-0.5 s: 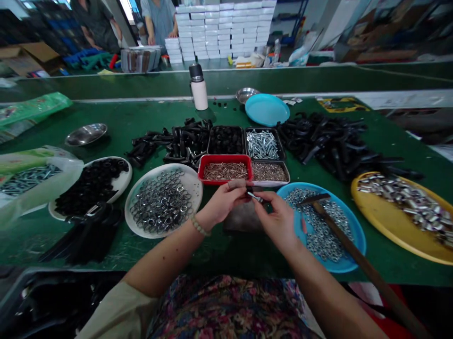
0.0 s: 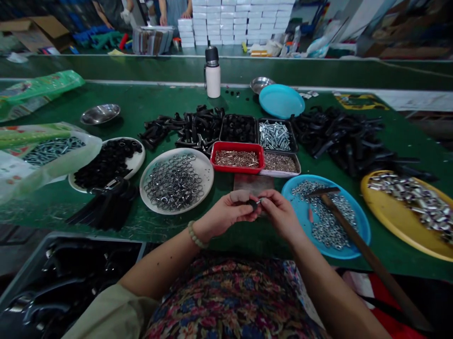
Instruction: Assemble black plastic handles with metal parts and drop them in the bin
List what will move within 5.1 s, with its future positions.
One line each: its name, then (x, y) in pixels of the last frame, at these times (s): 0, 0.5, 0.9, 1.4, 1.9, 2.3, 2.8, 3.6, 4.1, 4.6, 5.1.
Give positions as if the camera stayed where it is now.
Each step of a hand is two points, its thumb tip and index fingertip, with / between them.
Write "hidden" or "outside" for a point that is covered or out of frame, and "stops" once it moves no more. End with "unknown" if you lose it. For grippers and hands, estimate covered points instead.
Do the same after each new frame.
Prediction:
small black plastic cap: (253, 204) (250, 202) (256, 209) (321, 229) (364, 248) (310, 236) (298, 212) (281, 211) (289, 213) (279, 214) (277, 211)
silver bolt: (258, 202) (244, 197) (253, 198) (316, 220) (356, 240) (301, 225) (287, 202) (271, 202) (280, 206) (270, 204) (269, 202)
thin metal ring: hidden hidden (192, 171) (308, 214) hidden hidden hidden hidden hidden hidden hidden
small metal spring: hidden hidden hidden hidden (325, 220) (299, 220) (283, 196) (269, 200) (277, 204) (271, 206) (271, 205)
left hand: (254, 206)/(256, 198) (218, 190)/(220, 184) (199, 175)/(198, 175) (311, 218)/(312, 203) (326, 224)/(330, 224) (303, 218)/(301, 216) (276, 194)/(283, 189) (266, 202)/(270, 199) (271, 201)/(275, 202) (273, 191)/(275, 176) unknown
right hand: (262, 199)/(260, 194) (252, 204)/(250, 200) (257, 213)/(253, 207) (327, 235)/(322, 222) (367, 250)/(364, 242) (313, 237)/(304, 229) (299, 213)/(295, 205) (283, 213)/(278, 207) (291, 214)/(283, 207) (283, 215)/(276, 208) (282, 213)/(277, 207)

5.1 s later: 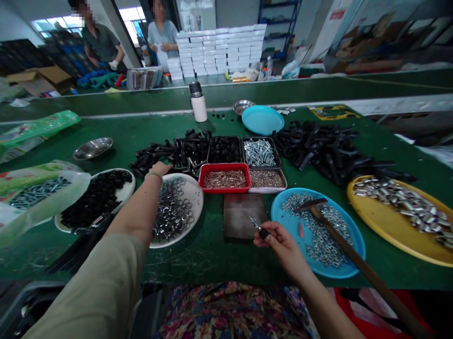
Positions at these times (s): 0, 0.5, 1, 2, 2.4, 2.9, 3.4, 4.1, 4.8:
wooden-handled hammer: (343, 245) (343, 245) (343, 245) (343, 245) (343, 245) (343, 245) (343, 245) (343, 245) (305, 220)
small black plastic cap: (263, 233) (257, 232) (259, 235) (263, 252) (251, 240) hidden hidden hidden hidden
black plastic handle: hidden (216, 208) (238, 223) (245, 237) (240, 231) (245, 222) (245, 215) stops
right hand: (267, 234)/(264, 228) (261, 236)/(255, 227) (266, 248)/(253, 235) (265, 255)/(262, 240) (253, 244)/(257, 236) (233, 175)/(234, 175) (235, 173)/(234, 171) (249, 207)/(249, 208) (293, 217)/(290, 209)

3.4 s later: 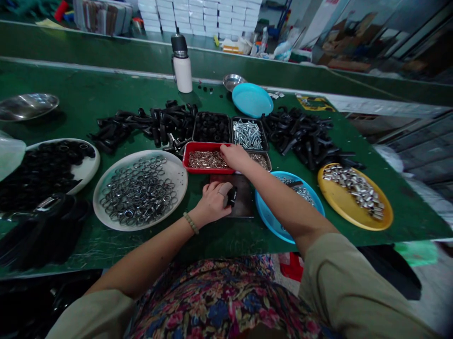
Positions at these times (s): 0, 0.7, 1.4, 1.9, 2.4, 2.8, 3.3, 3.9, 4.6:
wooden-handled hammer: (295, 187) (295, 187) (285, 200) (289, 201) (261, 187) (312, 218) (317, 221) stops
black plastic handle: (231, 196) (231, 197) (230, 195) (232, 198) (231, 196) (234, 188) (233, 186) (230, 195) (236, 209)
left hand: (228, 207)/(232, 188) (230, 206)/(230, 186) (231, 205)/(229, 184) (230, 204)/(237, 191) (232, 203)/(232, 182) (235, 186)/(240, 182) (244, 181)/(227, 166) (240, 193)/(225, 175) (250, 207)/(233, 182)
right hand: (223, 154)/(221, 152) (235, 189)/(235, 190) (276, 198)/(273, 190) (280, 194)/(278, 186) (255, 192)/(249, 181) (293, 198)/(294, 190) (357, 181)/(359, 183) (348, 191)/(344, 191) (341, 194)/(342, 191)

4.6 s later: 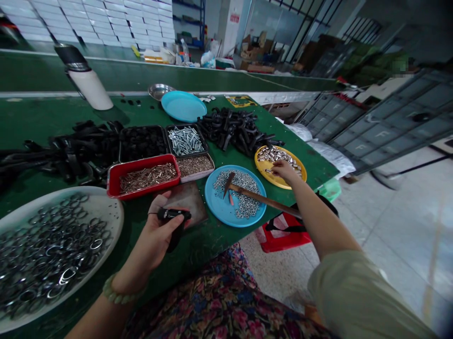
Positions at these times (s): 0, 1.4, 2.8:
black plastic handle: (173, 222) (162, 211) (161, 235)
shiny metal sleeve: (272, 171) (171, 205) (160, 205)
left hand: (184, 215)/(169, 194) (177, 210)/(166, 185) (163, 207)/(168, 208)
right hand: (271, 170)/(272, 167) (176, 205)/(182, 201) (196, 187)/(192, 195)

